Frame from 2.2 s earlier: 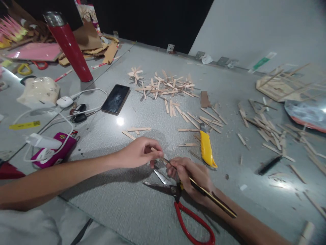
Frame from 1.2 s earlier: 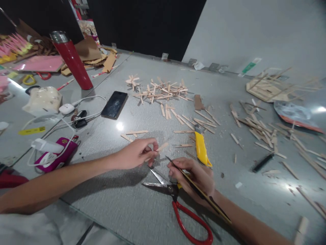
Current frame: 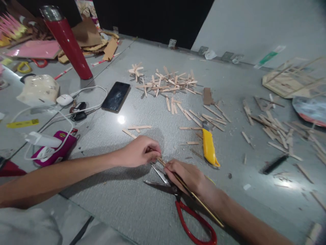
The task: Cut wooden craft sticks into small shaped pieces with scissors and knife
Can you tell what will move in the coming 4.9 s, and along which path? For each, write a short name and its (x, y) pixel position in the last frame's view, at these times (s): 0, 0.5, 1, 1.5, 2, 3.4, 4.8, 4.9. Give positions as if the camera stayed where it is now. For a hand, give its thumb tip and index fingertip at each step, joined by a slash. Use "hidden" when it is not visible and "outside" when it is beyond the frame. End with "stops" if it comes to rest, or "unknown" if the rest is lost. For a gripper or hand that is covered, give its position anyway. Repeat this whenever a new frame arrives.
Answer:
right hand: (167, 172)/(170, 182) (165, 173)/(167, 183) (167, 167)/(171, 177) (168, 171)/(170, 180) (166, 173)/(170, 184) (164, 170)/(169, 181) (167, 170)/(167, 177) (167, 170)/(166, 177)

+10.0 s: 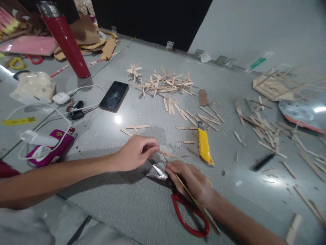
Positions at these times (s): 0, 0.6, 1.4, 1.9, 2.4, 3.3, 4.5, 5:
slim gold craft knife: (188, 193) (189, 191) (230, 171) (174, 166) (193, 144) (188, 172) (189, 181) (185, 182)
wooden craft stick: (164, 154) (165, 155) (163, 134) (164, 135) (162, 133) (167, 140) (173, 144) (172, 147)
left hand: (159, 148)/(153, 158) (159, 149)/(154, 160) (158, 145)/(155, 154) (159, 145)/(154, 155) (157, 143)/(155, 154) (156, 152)/(158, 160) (159, 157)/(157, 166) (159, 161)/(157, 170)
right hand: (171, 171)/(165, 174) (170, 169)/(165, 170) (222, 164)/(184, 146) (188, 152)/(184, 150) (188, 143)/(188, 140) (193, 180)/(180, 157) (190, 186)/(177, 164) (186, 183)/(172, 161)

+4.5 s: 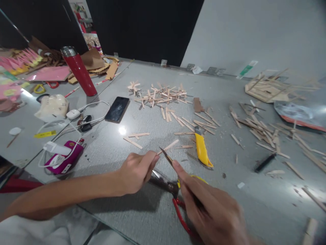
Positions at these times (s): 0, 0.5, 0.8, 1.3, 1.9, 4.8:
wooden craft stick: (168, 147) (168, 150) (162, 142) (164, 145) (164, 145) (174, 166)
left hand: (156, 159)/(156, 168) (156, 162)/(156, 172) (154, 155)/(154, 163) (155, 158)/(156, 166) (156, 155)/(155, 167) (159, 175)/(154, 187)
right hand: (184, 183)/(171, 163) (181, 182)/(168, 161) (183, 179)/(170, 163) (176, 171)/(165, 161) (177, 173)/(166, 162) unknown

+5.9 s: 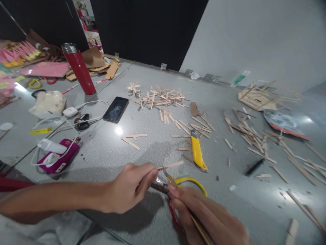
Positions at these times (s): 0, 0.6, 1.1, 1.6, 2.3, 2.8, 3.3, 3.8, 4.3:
slim gold craft knife: (191, 212) (188, 203) (179, 178) (167, 181) (170, 185) (170, 188) (173, 192) (180, 194) (188, 202)
wooden craft stick: (169, 166) (167, 162) (162, 148) (162, 153) (163, 155) (163, 157) (163, 159) (159, 149) (168, 156)
scissors with red and yellow handles: (170, 191) (170, 191) (170, 191) (170, 191) (170, 191) (175, 198) (178, 201) stops
left hand: (156, 174)/(149, 187) (157, 167)/(148, 186) (155, 153)/(149, 165) (154, 153)/(147, 160) (158, 153)/(148, 160) (157, 153)/(147, 161) (157, 155)/(147, 161) (155, 148)/(146, 158) (160, 154)/(153, 168)
right hand: (177, 203)/(167, 192) (177, 192)/(166, 185) (169, 174)/(159, 164) (165, 167)/(158, 169) (163, 171)/(161, 174) (163, 174)/(163, 179) (166, 178)/(166, 184) (170, 178)/(171, 182) (176, 184)/(168, 180)

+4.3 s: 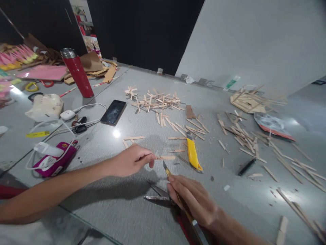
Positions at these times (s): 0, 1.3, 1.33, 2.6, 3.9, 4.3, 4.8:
slim gold craft knife: (183, 202) (178, 197) (178, 197) (169, 184) (166, 162) (163, 162) (163, 161)
wooden craft stick: (164, 158) (159, 167) (159, 167) (156, 160) (164, 159) (159, 152) (153, 145)
left hand: (156, 156)/(150, 170) (154, 163)/(142, 169) (154, 163)/(142, 170) (153, 156)/(149, 163) (163, 157)/(171, 157) (162, 156)/(170, 156) (154, 144)/(157, 144)
right hand: (172, 185)/(164, 181) (168, 182)/(163, 185) (168, 182)/(162, 185) (175, 174)/(160, 159) (175, 169)/(168, 166) (173, 170)/(167, 166) (170, 168)/(167, 167)

